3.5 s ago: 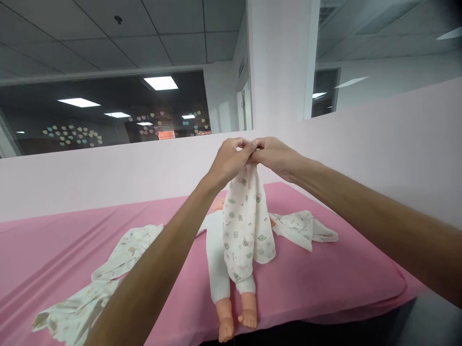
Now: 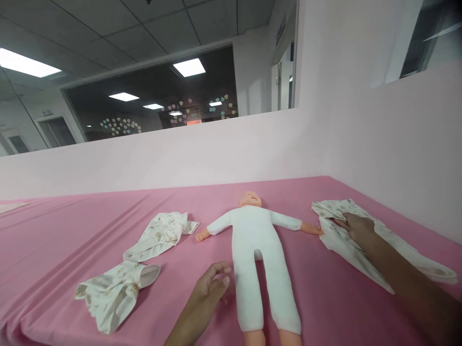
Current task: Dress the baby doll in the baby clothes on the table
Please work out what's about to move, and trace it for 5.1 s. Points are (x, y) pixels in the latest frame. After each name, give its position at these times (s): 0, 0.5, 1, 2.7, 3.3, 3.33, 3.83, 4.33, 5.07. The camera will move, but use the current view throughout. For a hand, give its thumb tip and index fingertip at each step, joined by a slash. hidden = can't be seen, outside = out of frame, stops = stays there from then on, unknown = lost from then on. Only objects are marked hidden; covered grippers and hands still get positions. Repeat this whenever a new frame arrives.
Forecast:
white printed baby jacket: (368, 250) (368, 250) (368, 250) (380, 244) (363, 240) (360, 237) outside hidden (302, 295)
left hand: (230, 273)/(232, 267) (224, 279)/(224, 276) (224, 277)/(224, 276) (217, 275)/(217, 273) (215, 276)/(217, 271) (216, 275)/(217, 270) (289, 272)/(253, 216) (340, 301)/(307, 233) (206, 208)/(192, 195)

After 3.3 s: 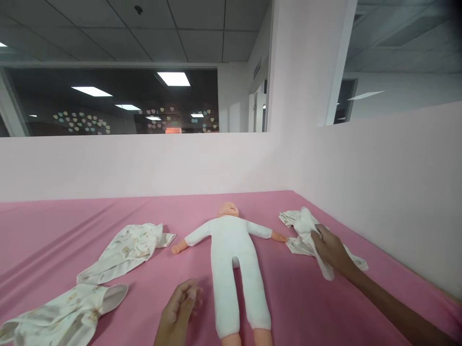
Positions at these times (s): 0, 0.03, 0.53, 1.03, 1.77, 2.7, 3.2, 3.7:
white printed baby jacket: (315, 242) (313, 239) (300, 301) (337, 306) (270, 270) outside outside (195, 313)
left hand: (196, 286)/(196, 283) (197, 285)/(197, 282) (263, 266)/(235, 223) (295, 277)/(276, 235) (193, 217)/(179, 205) unknown
right hand: (313, 232)/(314, 237) (315, 227)/(314, 233) (282, 232)/(274, 242) (310, 245)/(307, 255) (329, 219)/(322, 224) outside (325, 333)/(330, 335) (246, 224)/(243, 220)

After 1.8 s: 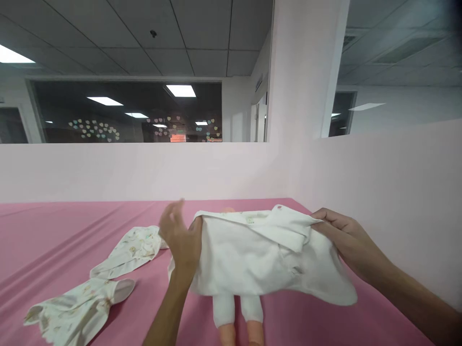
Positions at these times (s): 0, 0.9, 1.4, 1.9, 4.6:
white printed baby jacket: (256, 255) (239, 329) (235, 325) (199, 282) hidden
right hand: (310, 220)/(306, 225) (256, 333)/(240, 332) (297, 306)/(304, 311) (241, 221)/(239, 219) unknown

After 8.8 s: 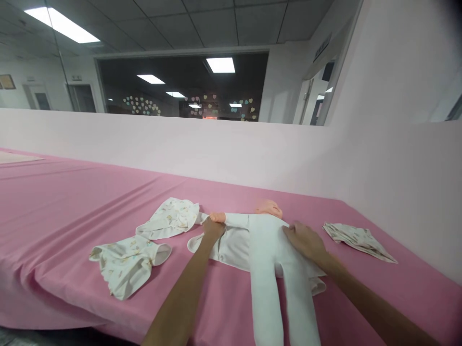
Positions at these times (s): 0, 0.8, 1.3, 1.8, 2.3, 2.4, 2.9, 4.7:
white printed baby jacket: (235, 248) (233, 246) (236, 247) (236, 232) (249, 238) (249, 238) (255, 232) (265, 240)
left hand: (221, 222)/(221, 220) (216, 201)/(216, 205) (240, 215)/(242, 215) (256, 235)/(260, 230) (270, 224)/(268, 218) (272, 226)/(270, 223) (312, 236)/(316, 231) (349, 243)/(339, 236)
right hand: (284, 227)/(286, 232) (229, 222)/(228, 217) (239, 215)/(236, 218) (256, 213)/(253, 215) (265, 216)/(262, 218) (271, 216)/(266, 217) (327, 279)/(336, 289) (317, 238)/(318, 239)

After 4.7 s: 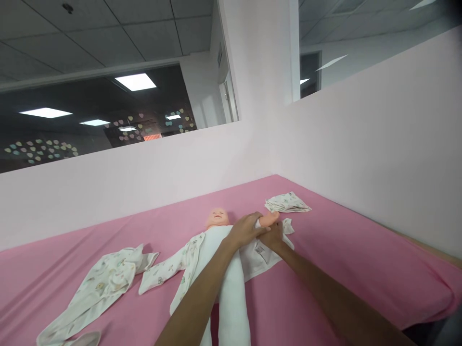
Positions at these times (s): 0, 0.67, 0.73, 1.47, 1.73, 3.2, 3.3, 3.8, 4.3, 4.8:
white printed baby jacket: (220, 252) (221, 253) (221, 253) (220, 254) (218, 257) (218, 264) stops
baby doll with white body: (219, 252) (218, 253) (218, 253) (216, 267) stops
left hand: (268, 225)/(265, 220) (263, 236)/(258, 227) (263, 235)/(258, 227) (199, 263)/(197, 256) (184, 285)/(189, 290) (203, 233)/(203, 235) (203, 232)/(204, 234) (206, 230)/(210, 232) (206, 232)/(207, 237) (207, 232)/(209, 239)
right hand: (259, 226)/(261, 225) (273, 218)/(272, 220) (272, 218)/(271, 219) (278, 261)/(280, 266) (257, 270)/(267, 270) (222, 220)/(223, 223) (218, 222)/(219, 225) (212, 227)/(208, 231) stops

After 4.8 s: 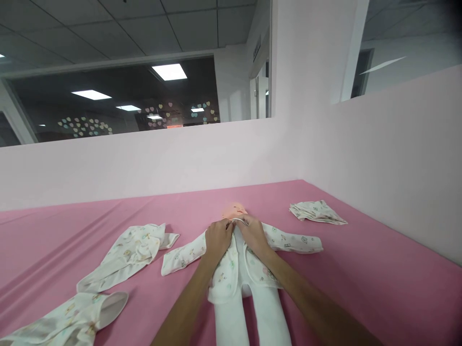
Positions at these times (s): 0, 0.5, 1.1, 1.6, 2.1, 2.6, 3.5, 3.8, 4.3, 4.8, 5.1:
left hand: (232, 222)/(232, 230) (230, 227)/(231, 230) (228, 223)/(229, 232) (228, 224)/(230, 230) (229, 225)/(231, 229) (237, 240)/(232, 240) (229, 233)/(230, 240) (233, 234)/(234, 240) (233, 239)/(235, 241) (232, 242)/(235, 246) (233, 240)/(231, 246)
right hand: (238, 221)/(232, 222) (237, 227)/(230, 230) (236, 231)/(228, 237) (234, 229)/(230, 228) (234, 230)/(230, 229) (247, 230)/(248, 237) unknown

